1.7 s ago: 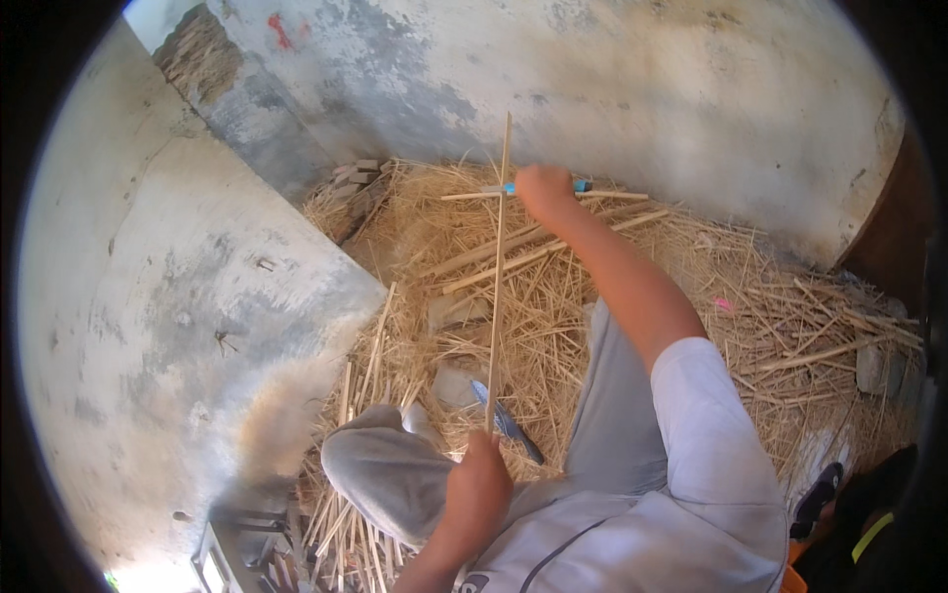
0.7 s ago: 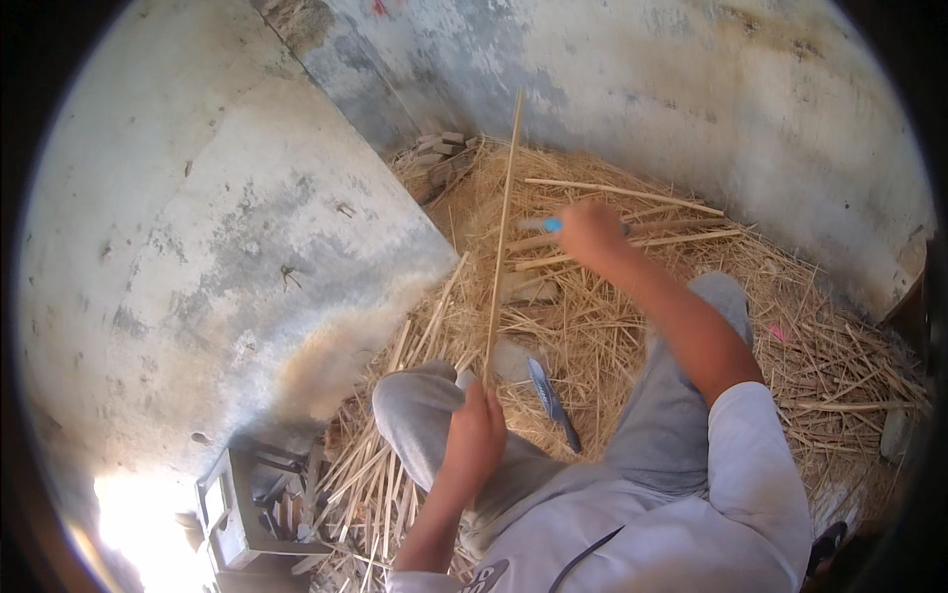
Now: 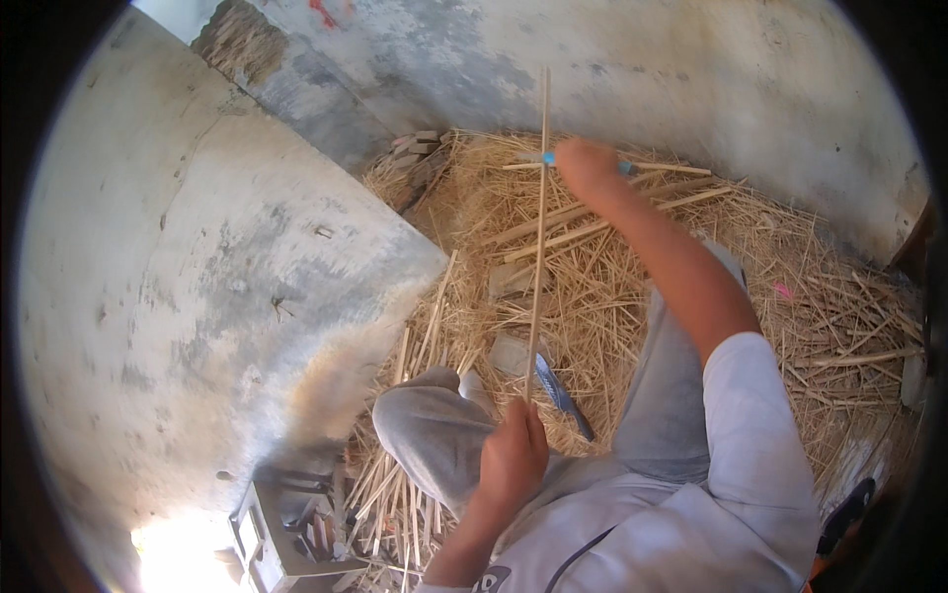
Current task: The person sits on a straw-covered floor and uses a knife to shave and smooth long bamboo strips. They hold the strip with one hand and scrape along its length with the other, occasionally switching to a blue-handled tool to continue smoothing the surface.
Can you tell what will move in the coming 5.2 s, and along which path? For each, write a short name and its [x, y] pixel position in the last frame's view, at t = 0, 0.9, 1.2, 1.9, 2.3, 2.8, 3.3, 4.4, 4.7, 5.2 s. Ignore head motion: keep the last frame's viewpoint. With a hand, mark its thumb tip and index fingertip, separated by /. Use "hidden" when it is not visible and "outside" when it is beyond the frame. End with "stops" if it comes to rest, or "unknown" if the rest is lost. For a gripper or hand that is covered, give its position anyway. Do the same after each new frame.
long bamboo strip: [539, 267] [497, 218] [547, 270] [479, 257] [491, 230] [480, 238] [506, 272] [527, 368] [480, 300] [502, 242]
blue utility knife: [576, 162] [538, 227] [592, 156] [527, 281] [536, 237] [528, 196] [561, 142] [565, 147] [566, 149] [526, 194]
left hand: [533, 411]/[524, 415] [518, 366]/[510, 361] [540, 440]/[531, 426] [504, 403]/[498, 402] [513, 377]/[504, 379] [509, 400]/[499, 394] [506, 459]/[494, 450] [488, 540]/[475, 532] [495, 460]/[505, 466] [531, 360]/[550, 383]
right hand: [568, 173]/[572, 175] [534, 235]/[537, 231] [588, 163]/[591, 168] [531, 285]/[534, 282] [530, 240]/[533, 238] [529, 200]/[533, 200] [558, 144]/[562, 151] [652, 143]/[656, 153] [551, 156]/[561, 164] [515, 192]/[523, 191]

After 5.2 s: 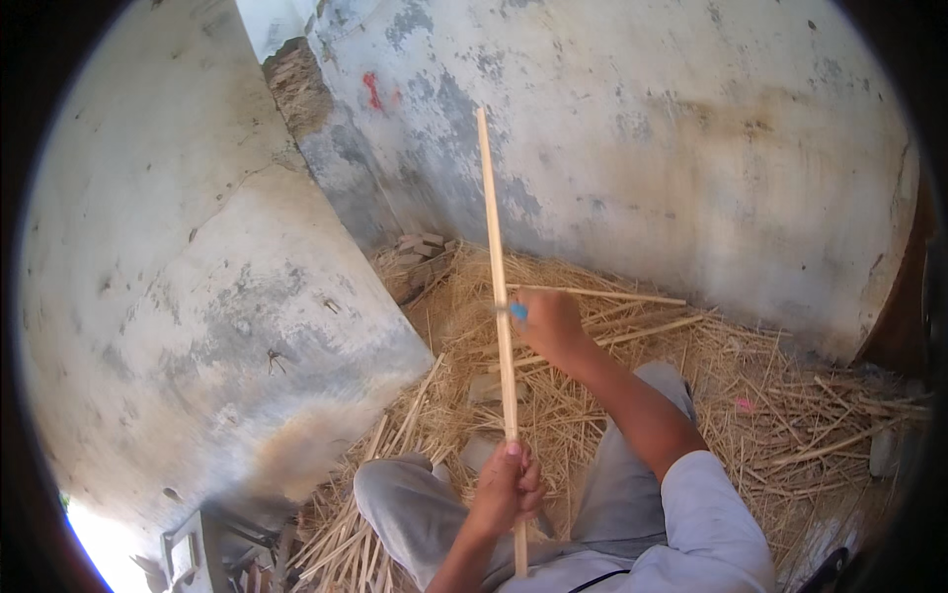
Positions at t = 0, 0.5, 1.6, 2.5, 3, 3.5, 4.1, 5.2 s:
long bamboo strip: [505, 348] [534, 345] [549, 368] [569, 343] [538, 334] [474, 336] [476, 341] [482, 360]
blue utility knife: [526, 313] [553, 284] [631, 256] [632, 250] [596, 250] [521, 330] [512, 353] [516, 357]
left hand: [514, 445]/[527, 467] [519, 461]/[526, 486] [497, 501]/[498, 521] [517, 469]/[518, 476] [503, 410]/[505, 429] [480, 398]/[485, 412] [479, 407]/[479, 416] [495, 417]/[500, 427]
right hand: [518, 311]/[524, 311] [543, 272]/[545, 271] [618, 229]/[605, 236] [618, 219]/[603, 227] [581, 248]/[579, 265] [513, 336]/[521, 335] [508, 356]/[510, 354] [514, 363]/[516, 363]

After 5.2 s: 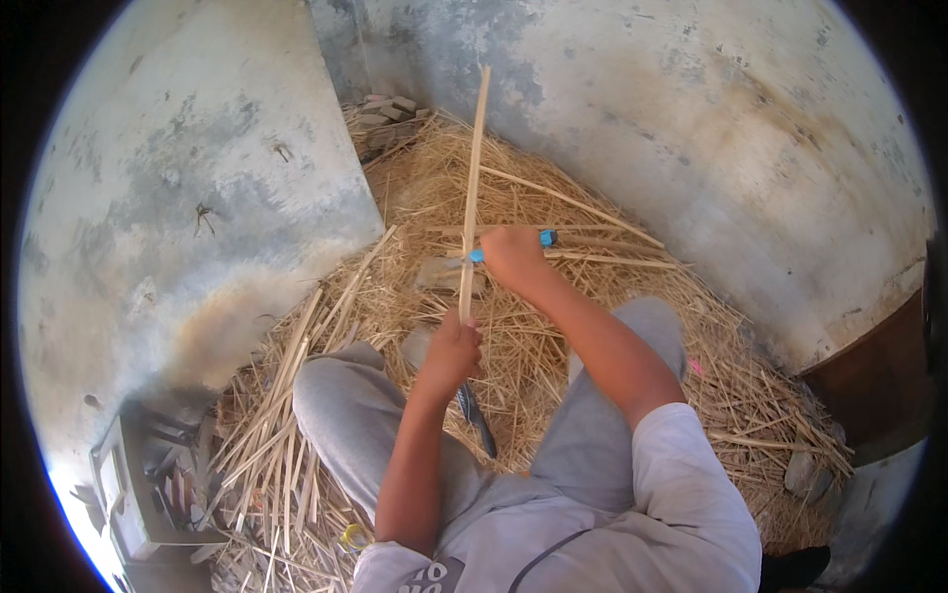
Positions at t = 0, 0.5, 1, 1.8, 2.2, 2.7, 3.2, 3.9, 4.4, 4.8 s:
long bamboo strip: [468, 245] [452, 243] [449, 228] [453, 235] [452, 234] [461, 234] [473, 232] [446, 235] stops
blue utility knife: [501, 249] [481, 252] [476, 245] [477, 256] [481, 248] [486, 241] [493, 231] [473, 267] [485, 253] [491, 233]
left hand: [470, 317]/[474, 330] [455, 317]/[455, 326] [445, 313]/[440, 321] [447, 319]/[439, 327] [444, 315]/[437, 323] [449, 316]/[442, 324] [461, 309]/[455, 320] [446, 314]/[447, 323] [450, 315]/[451, 324] [467, 322]/[460, 325]
right hand: [497, 255]/[500, 255] [476, 271]/[489, 265] [473, 243]/[477, 245] [468, 247]/[483, 265] [457, 241]/[471, 264] [464, 244]/[470, 253] [476, 238]/[485, 240] [470, 274]/[477, 264] [488, 252]/[492, 250] [489, 218]/[492, 219]

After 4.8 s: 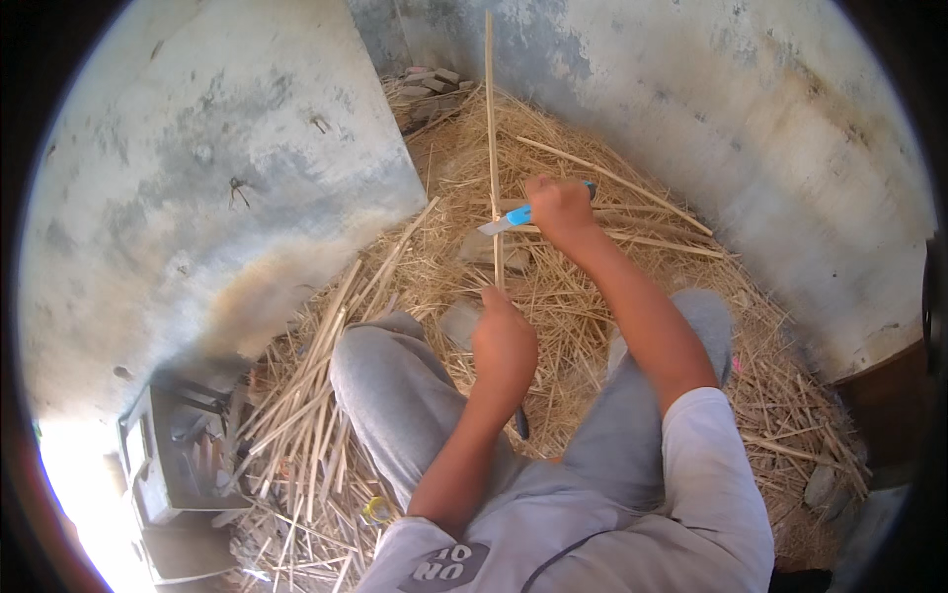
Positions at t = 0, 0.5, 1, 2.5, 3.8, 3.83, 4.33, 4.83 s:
long bamboo strip: [495, 205] [477, 209] [501, 196] [531, 199] [532, 190] [533, 190] [509, 196] [519, 229]
blue utility knife: [538, 209] [533, 228] [536, 224] [554, 223] [565, 212] [564, 213] [523, 238] [600, 171]
left hand: [510, 301]/[502, 304] [503, 301]/[500, 304] [499, 299]/[494, 308] [504, 321]/[497, 328] [477, 343]/[473, 346] [477, 342]/[472, 346] [463, 350]/[462, 345] [457, 401]/[453, 402]
right hand: [536, 193]/[539, 194] [531, 232]/[538, 237] [540, 227]/[541, 222] [555, 221]/[560, 218] [565, 229]/[572, 224] [568, 226]/[575, 222] [536, 241]/[538, 238] [598, 186]/[600, 188]

